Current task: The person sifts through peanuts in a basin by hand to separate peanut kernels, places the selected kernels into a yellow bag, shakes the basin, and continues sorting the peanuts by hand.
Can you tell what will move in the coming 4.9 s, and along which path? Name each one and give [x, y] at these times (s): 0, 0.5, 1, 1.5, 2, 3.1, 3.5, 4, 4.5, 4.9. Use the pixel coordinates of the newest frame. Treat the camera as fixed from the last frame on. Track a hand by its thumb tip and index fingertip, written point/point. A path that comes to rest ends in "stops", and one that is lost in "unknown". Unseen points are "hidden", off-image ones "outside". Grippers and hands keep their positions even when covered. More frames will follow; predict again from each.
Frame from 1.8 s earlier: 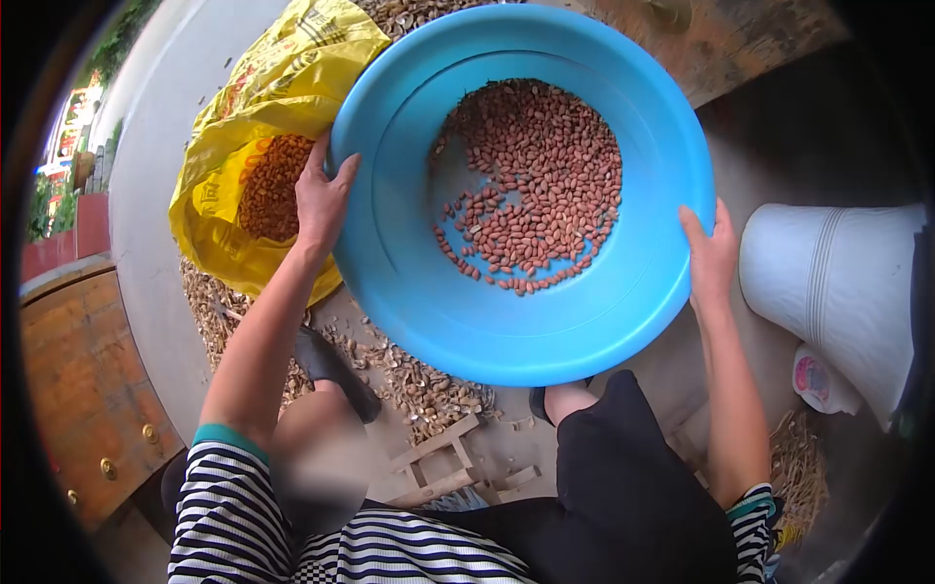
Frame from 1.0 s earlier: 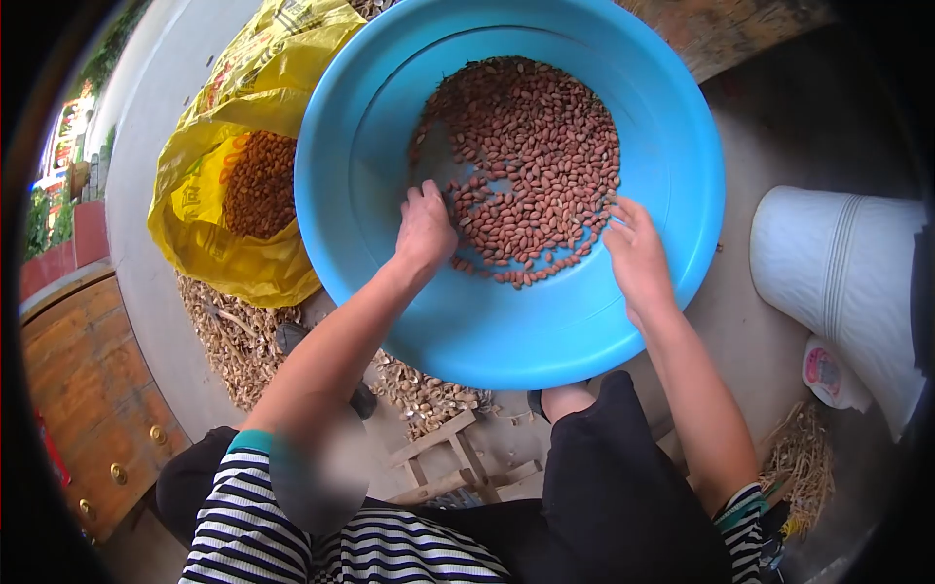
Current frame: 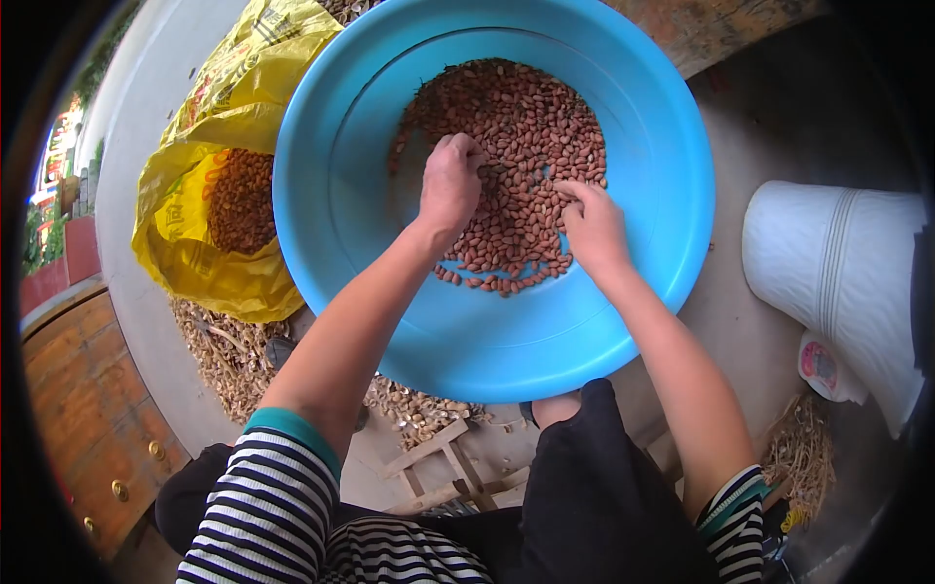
handful of peanut kernels: hidden hidden hidden hidden hidden [535, 262] [513, 255] [247, 230] hidden hidden
left hand: [478, 157]/[477, 156] [453, 208]/[449, 209] [495, 196]/[492, 190] [427, 282]/[420, 287] [412, 298]/[416, 294] [520, 232]/[515, 216] [507, 215]/[523, 228] [228, 192]/[243, 189] [437, 284]/[430, 246] [495, 261]/[495, 227]
right hand: [572, 208]/[565, 181] [557, 201]/[553, 200] [549, 212]/[558, 204] [552, 209]/[552, 205] [599, 168]/[600, 164] [546, 238]/[544, 224] [513, 258]/[510, 226] [525, 272]/[512, 254] [559, 271]/[568, 247] [534, 276]/[536, 238]

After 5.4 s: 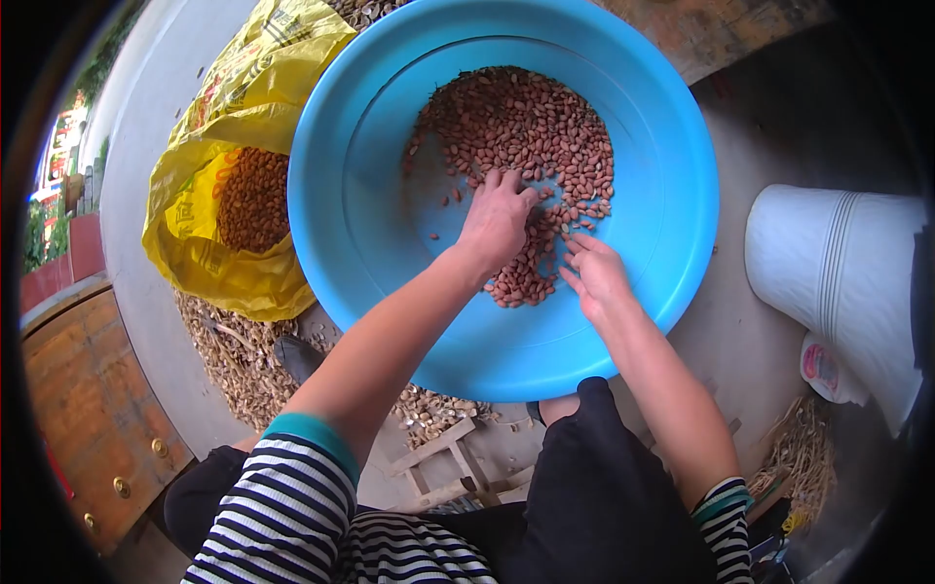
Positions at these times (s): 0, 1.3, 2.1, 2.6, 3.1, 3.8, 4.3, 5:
handful of peanut kernels: hidden hidden hidden [523, 267] [519, 269] [242, 207] hidden hidden
left hand: [522, 218]/[540, 198] [530, 238]/[528, 230] [487, 240]/[507, 217] [502, 277]/[495, 241] [510, 228]/[531, 231] [216, 199]/[231, 187] [467, 194]/[474, 170] [448, 184]/[461, 151]
right hand: [570, 263]/[573, 233] [577, 240]/[572, 241] [557, 255]/[555, 227] [547, 270]/[556, 249] [534, 268]/[523, 248] [566, 273]/[560, 258] [587, 241]/[582, 225] [572, 263]/[575, 244]

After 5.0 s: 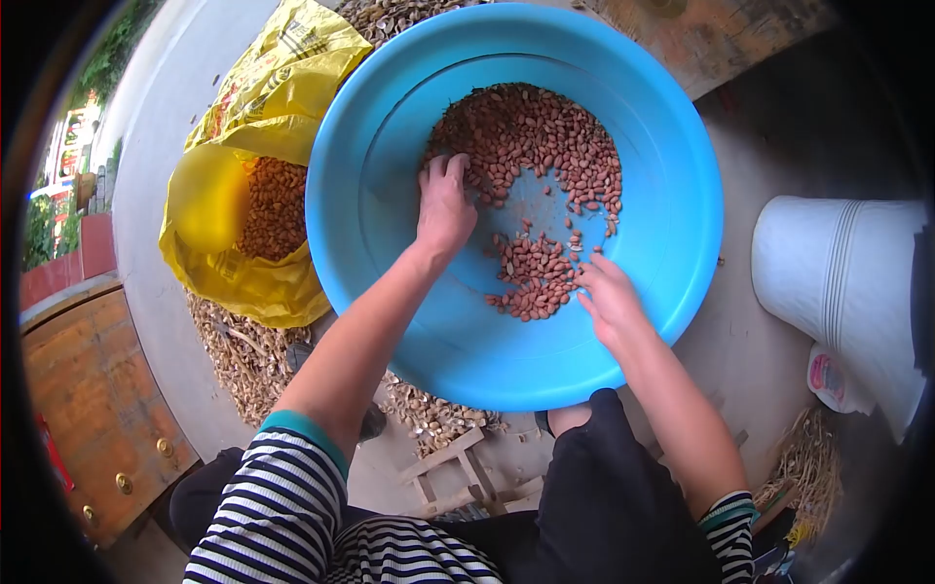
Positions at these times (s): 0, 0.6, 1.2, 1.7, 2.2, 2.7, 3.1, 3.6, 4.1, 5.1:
handful of peanut kernels: hidden [531, 292] [539, 302] [527, 288] [304, 240] hidden hidden hidden hidden hidden
left hand: [462, 198]/[474, 166] [500, 301]/[509, 265] [536, 267]/[540, 276] [517, 253]/[531, 269] [291, 203]/[299, 211] [284, 200]/[282, 185] [518, 155]/[525, 119] [533, 179]/[555, 145] [560, 231]/[595, 207] [538, 197]/[538, 189]
right hand: [581, 276]/[585, 257] [554, 300]/[552, 270] [539, 289]/[525, 281] [588, 277]/[573, 257] [566, 297]/[558, 283] [576, 299]/[567, 288] [571, 302]/[562, 289] [581, 303]/[567, 289] stops

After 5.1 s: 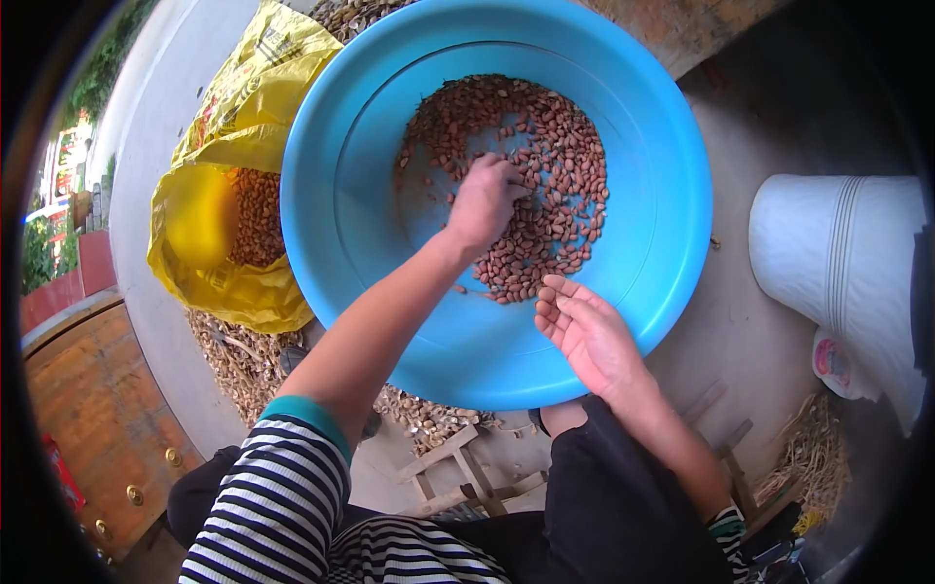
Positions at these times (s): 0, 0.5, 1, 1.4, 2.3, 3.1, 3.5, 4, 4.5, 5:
left hand: [516, 188]/[516, 179] [507, 190]/[512, 181] [487, 192]/[487, 187] [477, 172]/[472, 166] [475, 297]/[472, 297] [437, 415]/[450, 413] [480, 254]/[477, 247] [442, 326]/[436, 331] [532, 300]/[534, 288] [473, 213]/[468, 207]
right hand: [561, 298]/[549, 281] [560, 296]/[547, 280] [560, 296]/[548, 279] [560, 295]/[547, 278] [550, 287]/[540, 288] [528, 311]/[526, 309] [551, 289]/[550, 284] [553, 290]/[551, 283] [555, 283]/[536, 279] [692, 268]/[672, 251]

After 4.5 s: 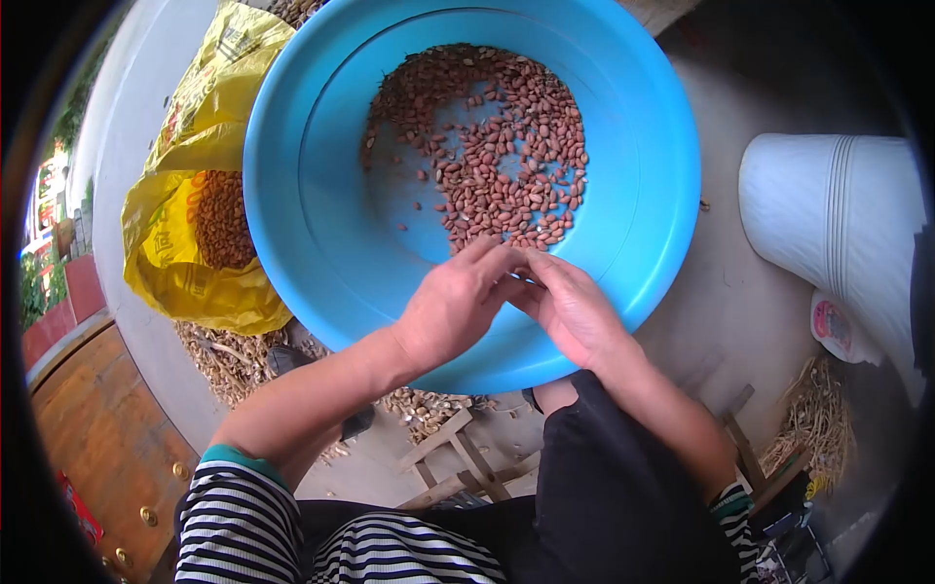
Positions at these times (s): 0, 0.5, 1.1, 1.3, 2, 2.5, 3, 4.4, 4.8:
left hand: [511, 275]/[512, 263] [445, 189]/[439, 183] [446, 171]/[439, 166] [431, 179]/[423, 175] [402, 242]/[393, 241] [433, 204]/[433, 196] [443, 164]/[446, 154] [475, 219]/[475, 215] [452, 242]/[447, 243]
right hand: [535, 256]/[514, 253] [683, 230]/[660, 213] [690, 262]/[682, 254] [684, 266]/[675, 257] [667, 273]/[654, 263] [661, 276]/[648, 264] [655, 279]/[647, 267] stops

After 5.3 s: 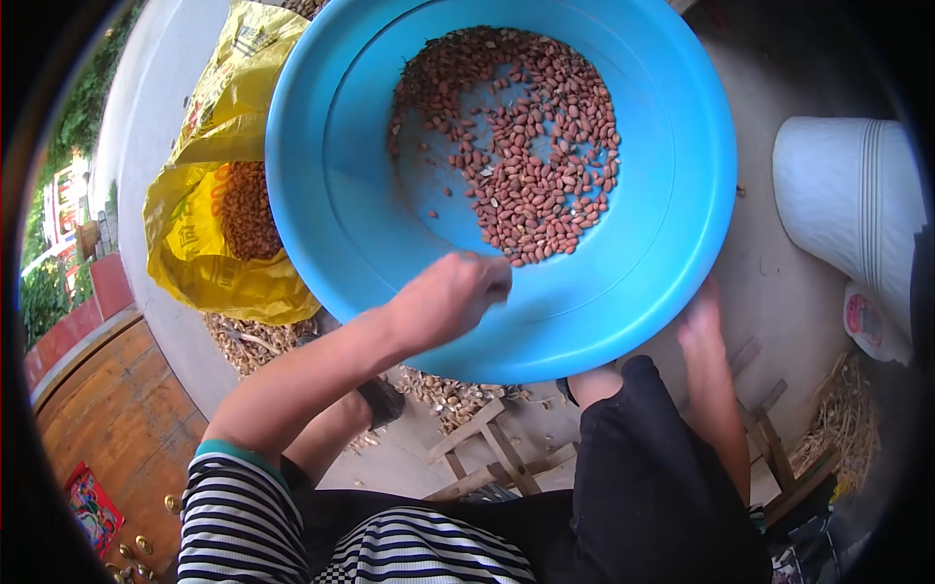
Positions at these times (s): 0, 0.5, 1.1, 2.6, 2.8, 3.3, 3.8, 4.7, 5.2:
left hand: [495, 296]/[498, 290] [517, 214]/[516, 208] [554, 187]/[563, 170] [573, 211]/[598, 195] [568, 190]/[598, 175] [557, 154]/[592, 134] [567, 236]/[587, 219] [559, 153]/[560, 146] [580, 132]/[581, 125]

